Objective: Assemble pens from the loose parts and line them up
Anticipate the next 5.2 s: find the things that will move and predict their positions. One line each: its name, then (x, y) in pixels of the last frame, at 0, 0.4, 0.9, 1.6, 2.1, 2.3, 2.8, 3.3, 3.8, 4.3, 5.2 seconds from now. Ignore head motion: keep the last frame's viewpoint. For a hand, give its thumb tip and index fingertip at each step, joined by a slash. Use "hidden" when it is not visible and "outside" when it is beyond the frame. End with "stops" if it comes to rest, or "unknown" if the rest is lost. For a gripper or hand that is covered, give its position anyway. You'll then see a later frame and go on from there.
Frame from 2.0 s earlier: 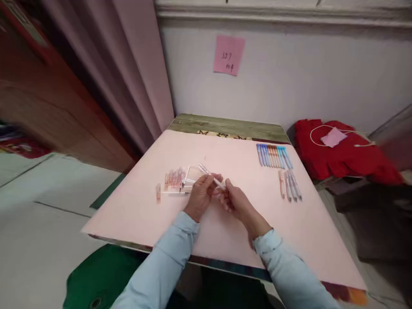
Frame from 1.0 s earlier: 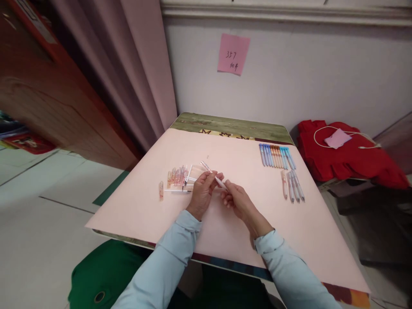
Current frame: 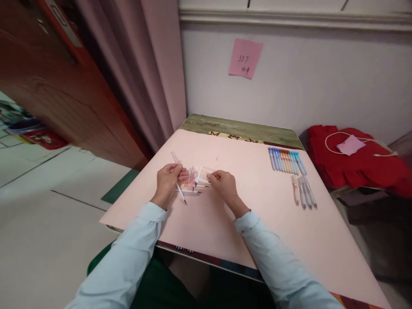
pale pink pen: (177, 163) (170, 160) (169, 180) hidden hidden hidden hidden hidden hidden hidden hidden
peach pink pen: (295, 190) (295, 190) (295, 190) (295, 190) (298, 187) (295, 185) (197, 177) (199, 175) (199, 176) (200, 177) (182, 173)
left hand: (184, 165)/(182, 167) (176, 162)/(176, 163) (172, 182)/(168, 191) (178, 183)/(170, 194) (177, 165)/(171, 173) (185, 162)/(181, 169) (199, 175)/(204, 174) (202, 176)/(206, 178) (203, 177)/(206, 177) (202, 175)/(203, 176) (187, 170)/(185, 173)
right hand: (210, 175)/(210, 180) (205, 182)/(204, 184) (182, 200)/(189, 199) (263, 185)/(268, 189) (295, 195)/(304, 197) (297, 190)/(304, 195) (203, 182)/(199, 189) (205, 187)/(207, 195) (208, 182)/(208, 189) (209, 180)/(206, 192) (206, 187)/(212, 189)

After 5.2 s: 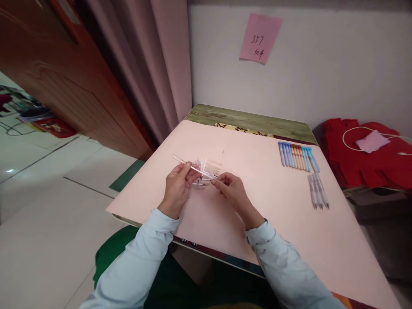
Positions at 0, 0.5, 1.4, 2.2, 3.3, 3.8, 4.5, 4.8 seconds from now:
peach pink pen: (187, 166) (171, 160) (182, 175) hidden hidden hidden hidden hidden
light grey pen: (313, 191) (313, 191) (313, 191) (314, 184) (201, 171) stops
left hand: (192, 162)/(190, 165) (181, 160)/(178, 162) (187, 180)/(184, 181) (190, 171)/(184, 178) (202, 167)/(206, 166) (205, 168)/(208, 171) stops
right hand: (212, 181)/(217, 184) (211, 174)/(212, 176) (196, 190)/(190, 190) (310, 194)/(319, 201) (210, 175)/(205, 187) (207, 182)/(210, 186) (213, 173)/(209, 187) (214, 172)/(208, 187)

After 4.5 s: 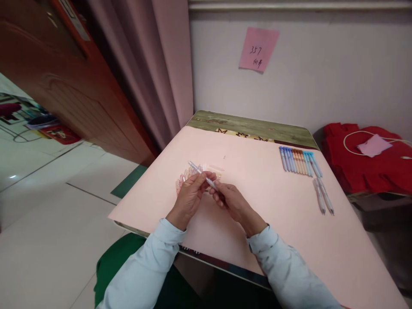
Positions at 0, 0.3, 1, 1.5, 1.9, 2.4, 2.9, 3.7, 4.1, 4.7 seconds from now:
light grey pen: (203, 176) (203, 176) (196, 173) (164, 165) (173, 166) (185, 173) hidden hidden hidden hidden
left hand: (206, 174)/(211, 175) (206, 174)/(210, 175) (199, 171)/(202, 171) (178, 166)/(174, 165) (186, 168)/(182, 168) (199, 176)/(196, 177) (192, 186)/(188, 195) (189, 174)/(180, 177) (196, 178)/(191, 182) (215, 183)/(211, 179)
right hand: (215, 180)/(212, 193) (216, 178)/(210, 193) (210, 187)/(215, 191) (219, 181)/(220, 190) (208, 181)/(210, 179) (203, 186)/(206, 190) (208, 189)/(211, 193) (204, 191)/(213, 198) (202, 198)/(212, 202) (210, 195)/(209, 195)

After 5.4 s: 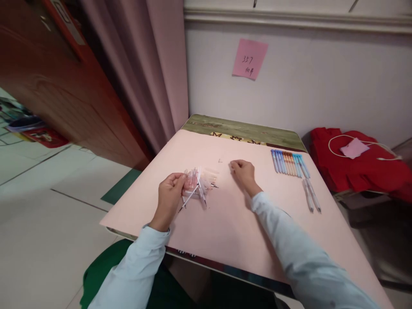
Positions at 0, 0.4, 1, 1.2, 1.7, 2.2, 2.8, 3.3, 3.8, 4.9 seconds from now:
light grey pen: (308, 196) (310, 190) (215, 183) (198, 184) (198, 180) (197, 179) (195, 179) (196, 181) (192, 179) (182, 178)
left hand: (188, 175)/(187, 178) (189, 175)/(187, 176) (206, 184)/(207, 178) (198, 179)/(203, 178) (204, 180)/(203, 181) (201, 176)/(200, 177) (200, 177)/(198, 176) (201, 177)/(199, 177) (197, 176)/(196, 176) (191, 176)/(190, 176)
right hand: (234, 163)/(231, 165) (307, 194)/(317, 199) (224, 185)/(223, 192) (204, 186)/(202, 194) (204, 193)/(204, 198) (210, 182)/(206, 194) (207, 187)/(210, 194) (207, 189)/(212, 191) (211, 186)/(211, 193) (219, 182)/(218, 181)

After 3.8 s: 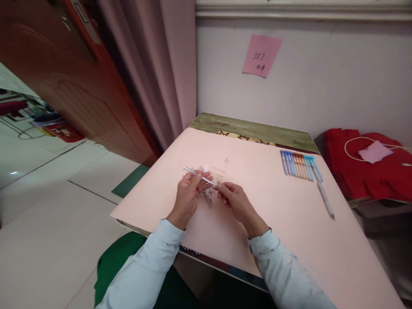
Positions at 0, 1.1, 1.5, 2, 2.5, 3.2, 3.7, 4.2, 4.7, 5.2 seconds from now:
light grey pen: (198, 176) (189, 175) (178, 171) (193, 180) hidden hidden hidden hidden hidden hidden
light grey pen: (326, 201) (326, 201) (326, 201) (326, 201) (326, 201) (328, 196) (304, 188) (272, 187) (276, 187) (275, 178)
left hand: (203, 174)/(202, 174) (197, 173)/(196, 174) (188, 172)/(181, 172) (201, 183)/(195, 184) (168, 179)/(169, 180) (172, 224)/(166, 231) (176, 203)/(177, 205) (179, 191)/(175, 194) (181, 217)/(178, 223) (227, 157)/(227, 159)
right hand: (217, 184)/(217, 191) (225, 181)/(224, 180) (223, 186)/(222, 189) (213, 193)/(218, 195) (251, 181)/(252, 185) (328, 206)/(333, 209) (304, 201)/(304, 210) (274, 203)/(275, 212) (276, 199)/(273, 205) (272, 193)/(266, 198)

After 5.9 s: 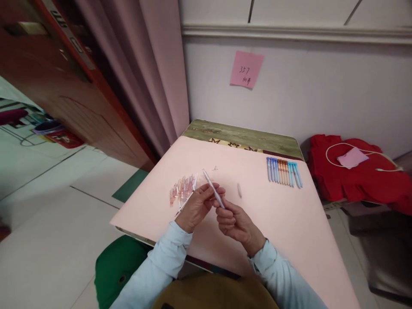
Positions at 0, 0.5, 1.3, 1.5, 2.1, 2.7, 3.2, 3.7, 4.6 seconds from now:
light grey pen: (214, 190) (206, 198) (217, 187) (218, 185) (209, 182) (196, 197) hidden hidden hidden
short grey pen grip: (239, 190) (239, 190) (239, 190) (239, 190) (239, 190) (239, 190) (239, 190) (239, 190) (216, 198)
thin white ink refill: hidden hidden hidden hidden (219, 192) (219, 191) (210, 202) hidden hidden
left hand: (214, 187)/(217, 186) (210, 194)/(209, 193) (219, 185)/(218, 184) (219, 183)/(217, 182) (210, 179)/(208, 177) (210, 209)/(210, 205) (209, 192)/(211, 198) (196, 202)/(191, 200) (210, 223)/(189, 191)
right hand: (221, 198)/(217, 206) (220, 198)/(210, 214) (228, 188)/(220, 204) (223, 193)/(224, 195) (225, 198)/(228, 202) (225, 195)/(222, 203) (214, 207)/(212, 209) (215, 203)/(215, 207) (216, 204)/(220, 205)

